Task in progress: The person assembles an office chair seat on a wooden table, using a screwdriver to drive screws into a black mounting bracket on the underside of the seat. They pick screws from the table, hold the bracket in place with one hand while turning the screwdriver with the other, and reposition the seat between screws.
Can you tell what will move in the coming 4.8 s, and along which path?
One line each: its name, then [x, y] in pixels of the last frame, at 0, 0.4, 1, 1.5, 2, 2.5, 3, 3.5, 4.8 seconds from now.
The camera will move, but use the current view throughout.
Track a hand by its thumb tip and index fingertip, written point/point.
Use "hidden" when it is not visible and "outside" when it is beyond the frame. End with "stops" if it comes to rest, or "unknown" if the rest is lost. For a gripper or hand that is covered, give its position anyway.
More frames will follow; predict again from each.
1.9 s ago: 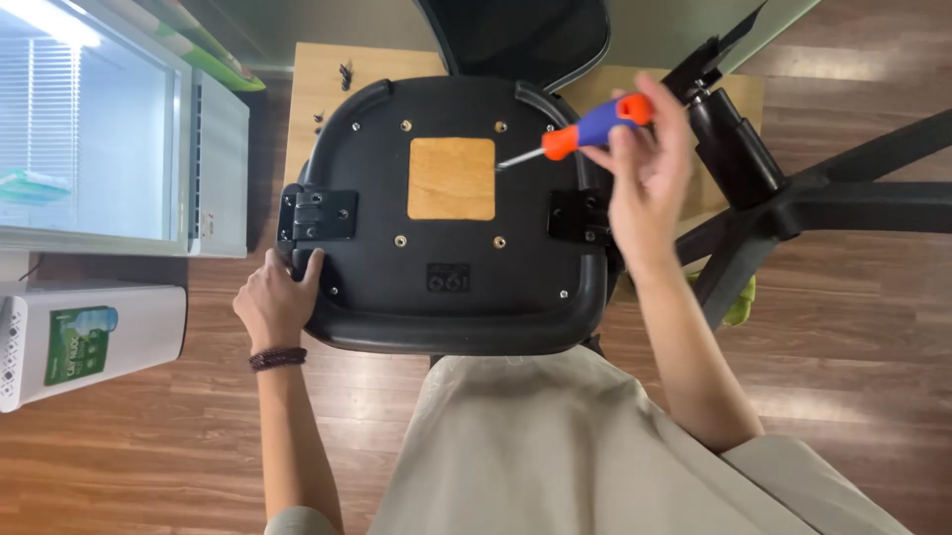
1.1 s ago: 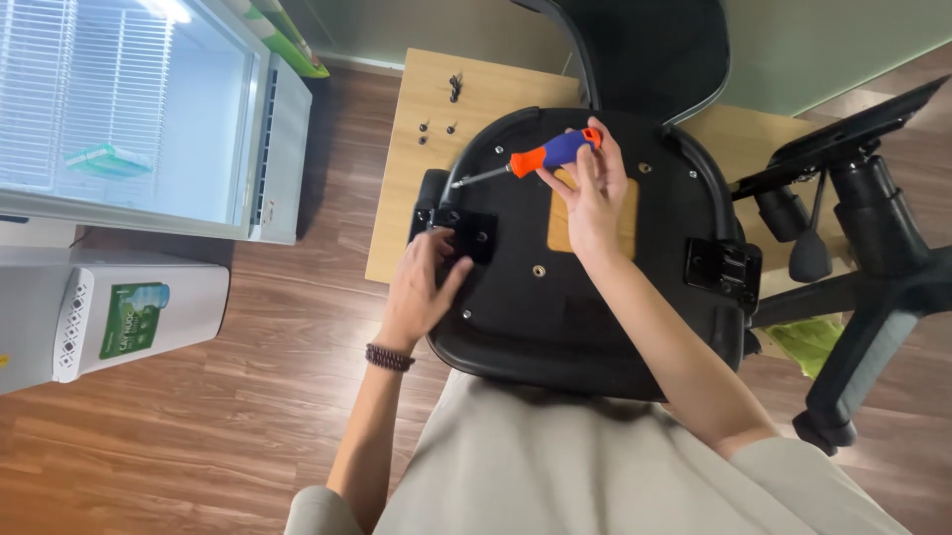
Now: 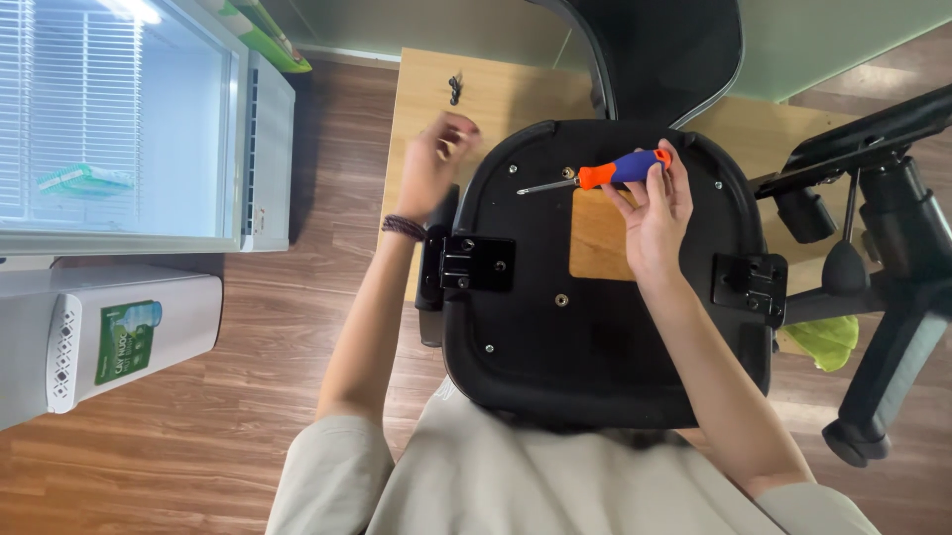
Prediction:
orange and blue screwdriver: [607, 174] [605, 176] [616, 183] [612, 198] [545, 236] [497, 271] [481, 293] [454, 307] [458, 306]
black loop armrest with bracket: [440, 266] [440, 266] [440, 266] [440, 266] [440, 266] [431, 287] stops
small black screw: [463, 281] [463, 281] [463, 281] [463, 281] [463, 281] [463, 281] [463, 281] [462, 301] hidden
left hand: [483, 144]/[478, 138] [452, 153]/[446, 151] [451, 156]/[445, 152] [439, 153]/[430, 145] [452, 251]/[434, 214] [459, 276]/[412, 232] [453, 265]/[441, 226] stops
right hand: [658, 168]/[660, 141] [657, 170]/[659, 145] [671, 178]/[676, 146] [666, 185]/[673, 152] [570, 222]/[581, 175] [521, 263]/[520, 221] [499, 288]/[491, 249] [442, 312]/[446, 285] [458, 324]/[451, 297]

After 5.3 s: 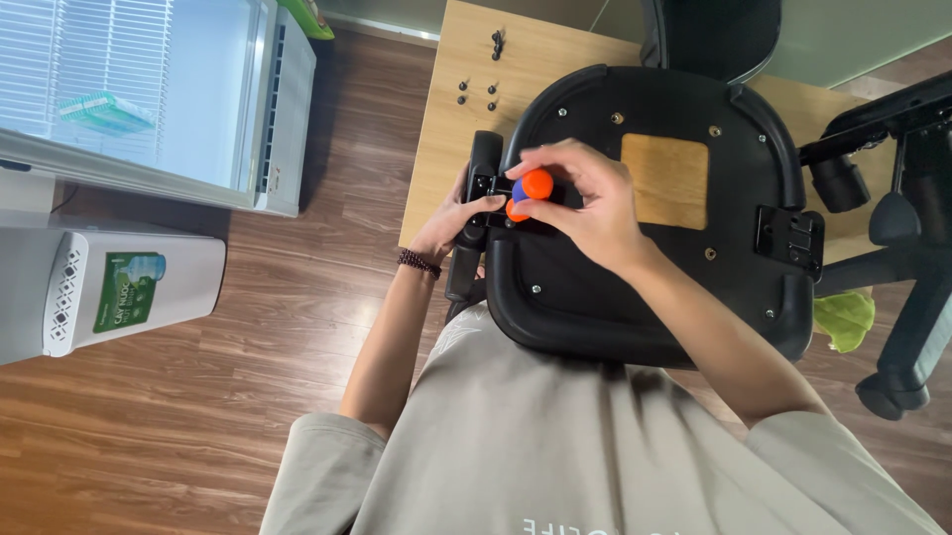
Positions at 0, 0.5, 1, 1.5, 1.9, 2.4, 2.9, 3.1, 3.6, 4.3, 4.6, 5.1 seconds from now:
orange and blue screwdriver: [527, 192] [521, 198] [507, 202] [515, 188] [528, 184] [532, 185] [530, 183] [526, 181] [516, 185] [524, 187] stops
right hand: [521, 207]/[525, 164] [506, 215]/[513, 182] [503, 227]/[506, 191] [523, 191]/[507, 159] [515, 194]/[524, 160] [516, 192]/[541, 159] [518, 183]/[531, 154] [525, 176]/[526, 146] [521, 181]/[511, 151] [514, 193]/[520, 162] [513, 192]/[512, 162] [522, 184]/[525, 153]

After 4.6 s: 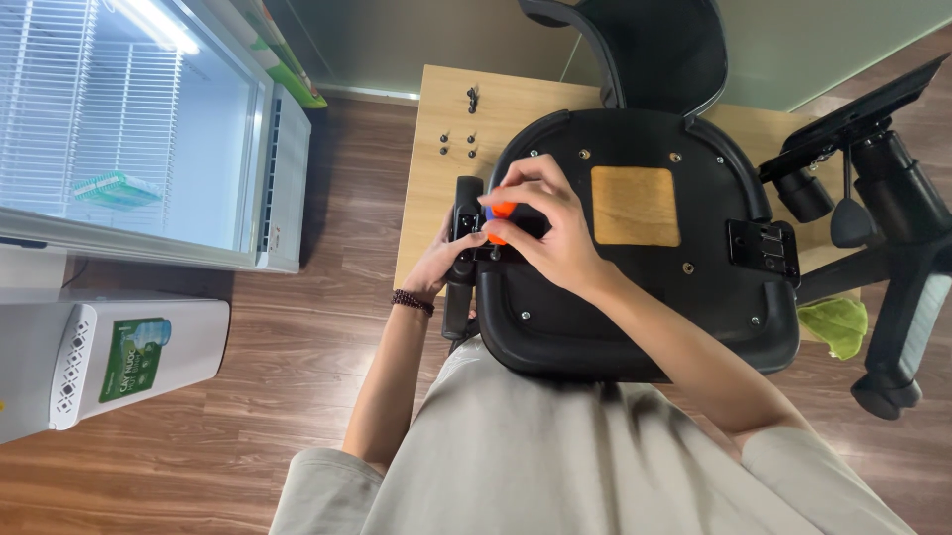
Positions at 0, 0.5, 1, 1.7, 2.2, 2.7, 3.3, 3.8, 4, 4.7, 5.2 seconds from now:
right hand: [491, 227]/[487, 201] [498, 219]/[498, 191] [506, 215]/[494, 205] [496, 233]/[497, 200] [505, 229]/[513, 202] [489, 230]/[493, 205] [502, 222]/[506, 197] [501, 228]/[504, 204] [506, 217]/[496, 192] [508, 219]/[509, 205] [496, 245]/[507, 197]

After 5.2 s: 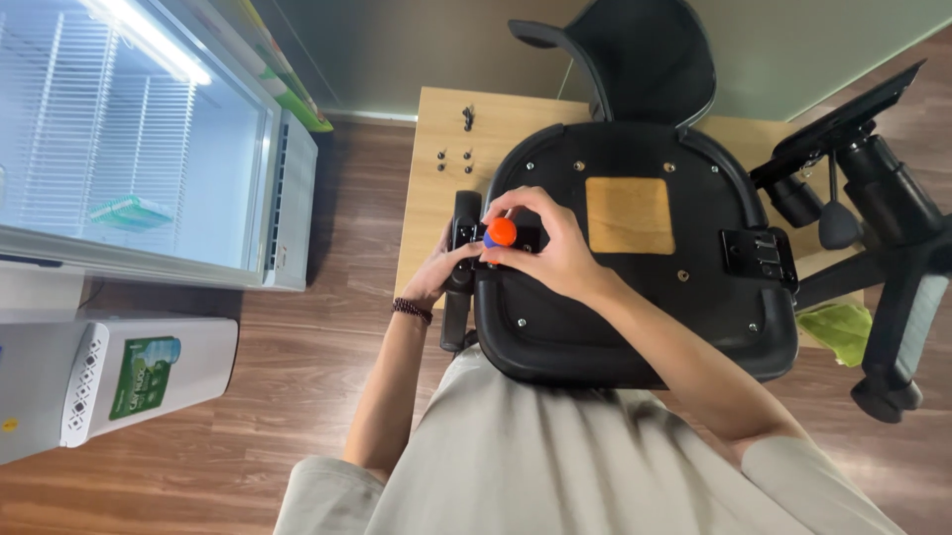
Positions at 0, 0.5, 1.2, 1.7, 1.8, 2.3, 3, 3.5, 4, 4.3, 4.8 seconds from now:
orange and blue screwdriver: [497, 239] [500, 228] [492, 222] [492, 224] [490, 226] [489, 229] [496, 227] [493, 226] [504, 209] [524, 170] [538, 165]
small black screw: [491, 264] [492, 265] [491, 266] [492, 267] [492, 268] [491, 268] [492, 268] [494, 267] [492, 256] [483, 232] [475, 225]
right hand: [488, 254]/[496, 207] [507, 219]/[494, 204] [491, 227]/[481, 203] [503, 222]/[485, 186] [501, 224]/[479, 196] [490, 223]/[474, 200] [497, 231]/[500, 183] [494, 227]/[485, 189] [510, 209]/[505, 169] [545, 147]/[554, 107] [571, 135]/[572, 115]

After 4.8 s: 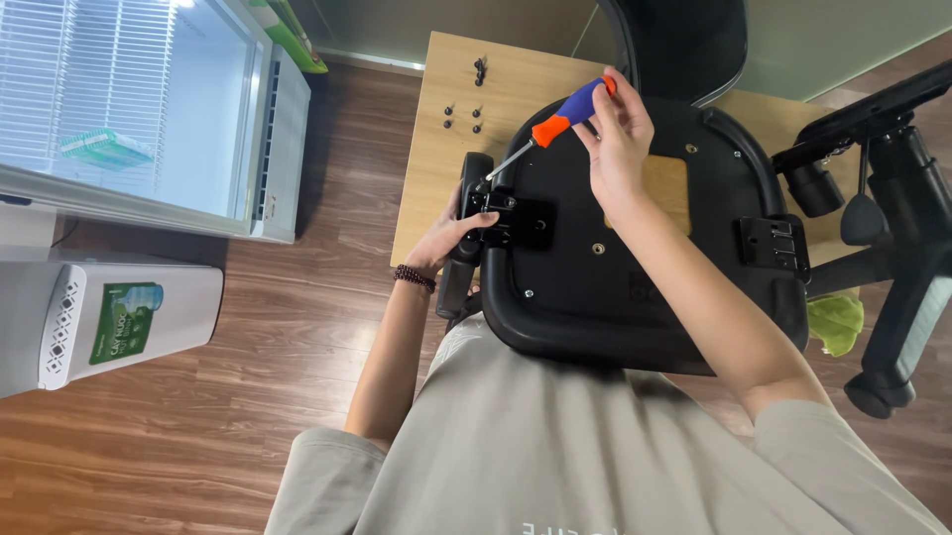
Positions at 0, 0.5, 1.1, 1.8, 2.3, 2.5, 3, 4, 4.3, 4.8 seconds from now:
orange and blue screwdriver: [559, 123] [566, 139] [584, 143] [551, 176] [541, 159] [533, 146] [473, 104] [532, 108] stops
black loop armrest with bracket: [470, 221] [472, 223] [471, 224] [471, 225] [467, 224] [465, 220] [464, 210] [463, 214] [470, 221] [432, 242]
small black screw: [485, 184] [499, 205] hidden hidden hidden hidden hidden [442, 138] stops
left hand: [493, 217]/[473, 176] [488, 218]/[473, 177] [488, 221]/[474, 180] [491, 226]/[478, 179] [490, 222]/[476, 178] [489, 219]/[471, 174] [489, 219]/[462, 171] [483, 219]/[460, 173] [487, 227]/[466, 180] [457, 240]/[428, 197]
right hand: [600, 92]/[603, 70] [606, 105]/[598, 91] [624, 107]/[612, 96] [500, 188]/[494, 169] [498, 196]/[498, 177] [493, 181]/[493, 164] [448, 125]/[447, 124] [497, 168]/[497, 137] [525, 170]/[505, 153] [526, 170]/[503, 158]

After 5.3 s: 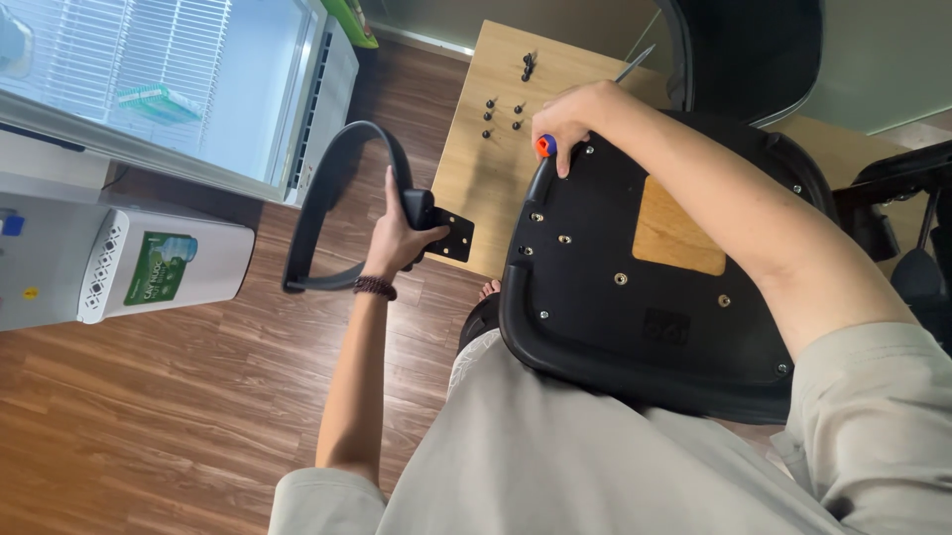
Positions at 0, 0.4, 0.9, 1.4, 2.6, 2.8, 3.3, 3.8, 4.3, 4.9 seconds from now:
orange and blue screwdriver: [580, 113] [583, 114] [582, 115] [587, 116] [591, 117] [592, 117] [590, 122] [594, 121] [593, 120] [618, 119]
black loop armrest with bracket: [372, 213] [387, 201] [392, 180] [427, 183] [421, 191] [425, 210] [446, 206] [456, 200] stops
left hand: [442, 230]/[381, 168] [466, 244]/[420, 171] [441, 230]/[461, 184] [458, 242]/[479, 196] [401, 271]/[418, 243] [385, 285]/[408, 259] [396, 265]/[429, 246] [415, 241]/[425, 232] [457, 266]/[471, 212] [553, 222]/[551, 212]
right hand: [567, 177]/[544, 157] [567, 180]/[545, 161] [567, 179]/[547, 162] [570, 180]/[557, 153] [574, 180]/[551, 161] [574, 179]/[551, 161] [573, 183]/[552, 164] [573, 183]/[552, 162] [573, 181]/[554, 161] [562, 160]/[553, 125]

